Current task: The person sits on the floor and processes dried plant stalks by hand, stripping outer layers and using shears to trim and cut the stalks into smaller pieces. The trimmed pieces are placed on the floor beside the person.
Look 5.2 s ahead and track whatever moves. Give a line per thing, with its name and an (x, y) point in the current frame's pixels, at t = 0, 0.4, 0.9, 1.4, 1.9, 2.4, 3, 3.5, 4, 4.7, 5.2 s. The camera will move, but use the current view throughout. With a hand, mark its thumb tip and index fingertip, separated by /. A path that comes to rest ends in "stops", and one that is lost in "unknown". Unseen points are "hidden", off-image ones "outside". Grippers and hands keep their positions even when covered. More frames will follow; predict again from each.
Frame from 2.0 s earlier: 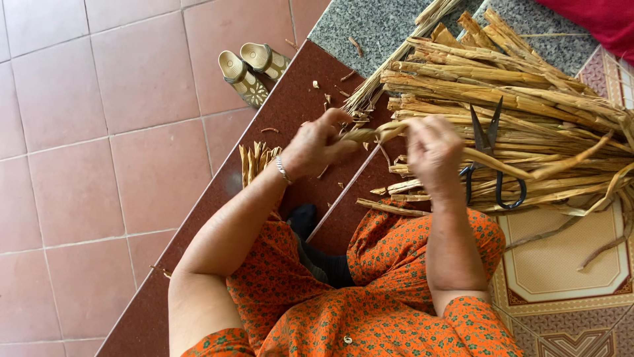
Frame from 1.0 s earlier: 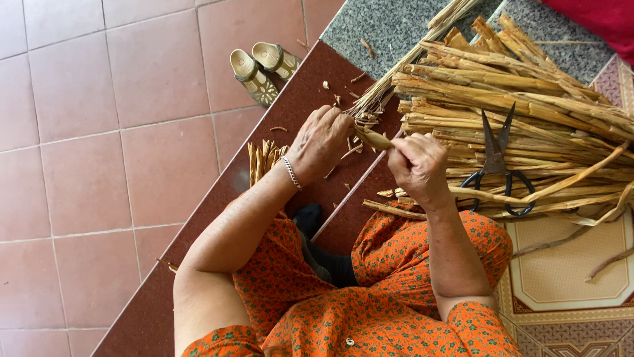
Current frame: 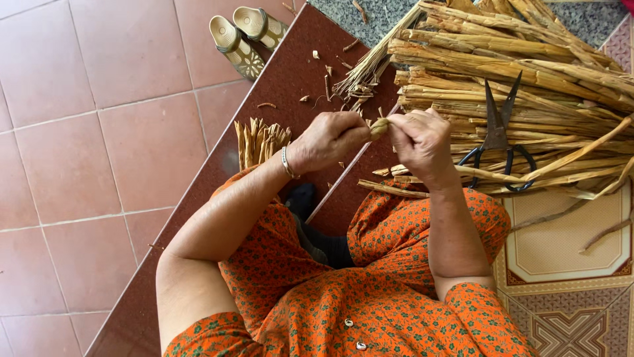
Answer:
small bunch of dried stalks: (378, 127) (381, 131) (376, 123) (332, 105) (272, 133) (287, 131) (303, 110) (231, 102) (297, 106) (233, 138) (312, 104)
left hand: (369, 135)/(363, 133) (378, 142)/(382, 116) (371, 124)/(371, 117) (304, 63)/(315, 53) (168, 17)/(190, 21) (298, 64)/(305, 59) (281, 56)/(292, 56) (181, 28)/(173, 17) (299, 60)/(311, 61) (212, 45)/(192, 19) (300, 108)/(307, 84)
right hand: (388, 122)/(387, 119) (385, 122)/(385, 122) (376, 129)/(376, 119) (354, 143)/(354, 137) (326, 187)/(332, 189) (414, 70)/(410, 75) (322, 86)/(328, 74) (447, 42)/(445, 45) (418, 25)/(421, 36) (336, 70)/(335, 70) (369, 120)/(370, 115)

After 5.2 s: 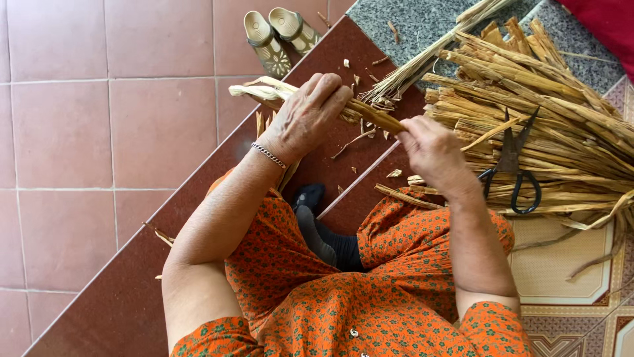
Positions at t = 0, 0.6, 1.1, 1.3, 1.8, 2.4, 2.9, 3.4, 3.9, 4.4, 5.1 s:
small bunch of dried stalks: (347, 107) (369, 131) (365, 128) (374, 139) (377, 129) (387, 143) (399, 140) (394, 130) (390, 111) (366, 100) (329, 84)
left hand: (337, 109)/(351, 87) (358, 138)/(357, 139) (359, 135)/(361, 119) (370, 147)/(369, 144) (372, 134)/(378, 116) (389, 159)/(392, 137) (402, 152)/(404, 131) (398, 140)/(397, 129) (376, 116)/(381, 105) (367, 100)/(372, 46) (310, 38)/(323, 37)
right hand: (395, 133)/(397, 128) (424, 124)/(418, 119) (414, 142)/(410, 143) (423, 137)/(418, 136) (418, 145)/(411, 145) (413, 139)/(413, 137) (402, 142)/(413, 152) (402, 134)/(401, 137) (429, 116)/(425, 115) (395, 136)/(394, 125) (355, 137)/(358, 122)

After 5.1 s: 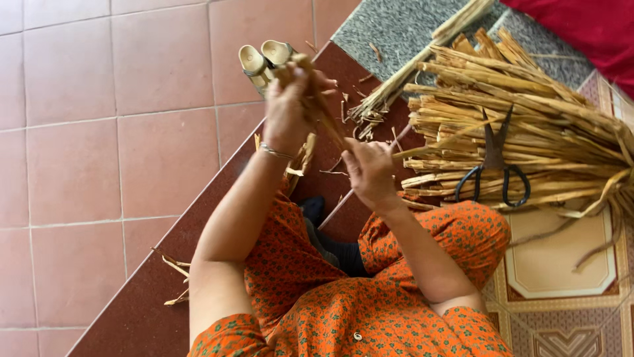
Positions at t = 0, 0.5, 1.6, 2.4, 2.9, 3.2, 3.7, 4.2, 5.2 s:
small bunch of dried stalks: (319, 107) (247, 114) (330, 125) (276, 116) (312, 144) (315, 147) (316, 126) (283, 103) (351, 139)
left hand: (299, 68)/(311, 67) (155, 41)/(168, 46) (330, 84)/(331, 83) (232, 49)/(232, 53) (315, 77)/(319, 74) (324, 84)/(328, 87) (323, 82)/(324, 82) (230, 49)/(238, 50) (365, 101)/(369, 103)
right hand: (345, 153)/(347, 140) (311, 208)/(314, 202) (342, 95)/(353, 91) (323, 197)/(325, 198) (440, 86)/(440, 76) (415, 75)/(419, 79) (331, 92)/(331, 93) (383, 173)/(393, 159) (472, 169)/(495, 160)

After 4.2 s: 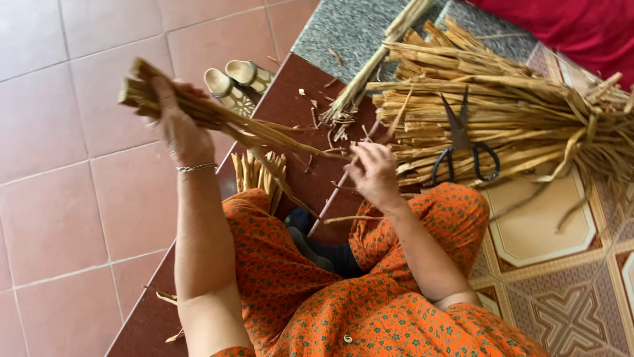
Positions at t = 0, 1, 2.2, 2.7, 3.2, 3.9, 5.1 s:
black-handled metal shears: (460, 138) (443, 122) (340, 144) (342, 145) (339, 154) (342, 149) (344, 155)
small bunch of dried stalks: (228, 121) (304, 140) (301, 142) (304, 144) (302, 147) (303, 151) (310, 154)
left hand: (158, 81)/(168, 80) (307, 101)/(312, 102) (312, 104)/(315, 106) (318, 108)/(321, 108) (318, 111)/(312, 99) (316, 111)/(321, 104) (316, 121)/(327, 117)
right hand: (349, 164)/(355, 149) (430, 142)/(451, 128) (346, 170)/(338, 141) (340, 166)/(336, 154) (348, 185)/(333, 158) (344, 177)/(336, 148) (340, 178)/(345, 143)

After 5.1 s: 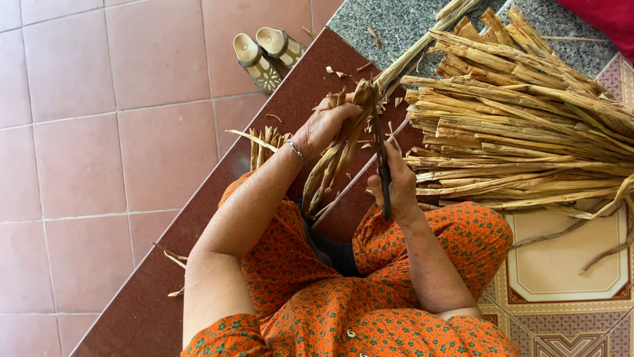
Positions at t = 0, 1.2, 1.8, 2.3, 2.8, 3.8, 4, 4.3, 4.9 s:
black-handled metal shears: (380, 154) (433, 113) (442, 113) (452, 116) (380, 137) (381, 138) (383, 140) (378, 147) (391, 140)
small bunch of dried stalks: (342, 144) (378, 134) (365, 136) (354, 135) (335, 134) (338, 129) (338, 132) (336, 130) (335, 124)
left hand: (356, 110)/(369, 108) (378, 150)/(378, 83) (381, 147)/(385, 132) (376, 137)/(383, 123) (356, 99)/(360, 90) (363, 113)/(364, 97) (358, 102)/(360, 108) (349, 99)/(351, 91) (350, 93)/(351, 84)
right hand: (369, 176)/(381, 139) (384, 138)/(407, 116) (397, 136)/(420, 109) (404, 138)/(435, 112) (380, 161)/(369, 137) (381, 163)/(371, 136) (380, 166)/(372, 137) (369, 174)/(374, 137) (388, 161)/(380, 131)

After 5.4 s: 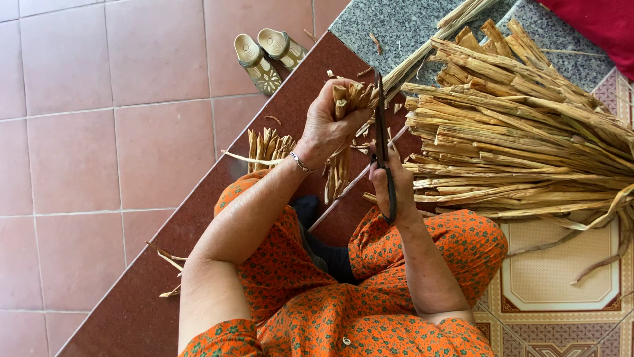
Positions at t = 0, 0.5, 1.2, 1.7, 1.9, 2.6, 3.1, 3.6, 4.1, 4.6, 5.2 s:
black-handled metal shears: (382, 149) (395, 144) (509, 126) (505, 124) (505, 124) (505, 124) (505, 128) (511, 133) (444, 163) (379, 143) (377, 157)
small bunch of dried stalks: (344, 134) (343, 136) (315, 77) (273, 81) (245, 115) (425, 89) (339, 89) (324, 79) (315, 82) (325, 86) (323, 92)
left hand: (366, 113)/(358, 95) (366, 109)/(369, 98) (351, 14)/(349, 17) unknown
right hand: (377, 172)/(373, 145) (381, 163)/(380, 144) (474, 140)/(510, 118) (344, 145)/(341, 131) (365, 150)/(358, 131) (355, 118)/(353, 112) (494, 140)/(514, 135) (492, 156)/(526, 144) (432, 186)/(426, 154) (385, 167)/(366, 143) (379, 176)/(362, 159)

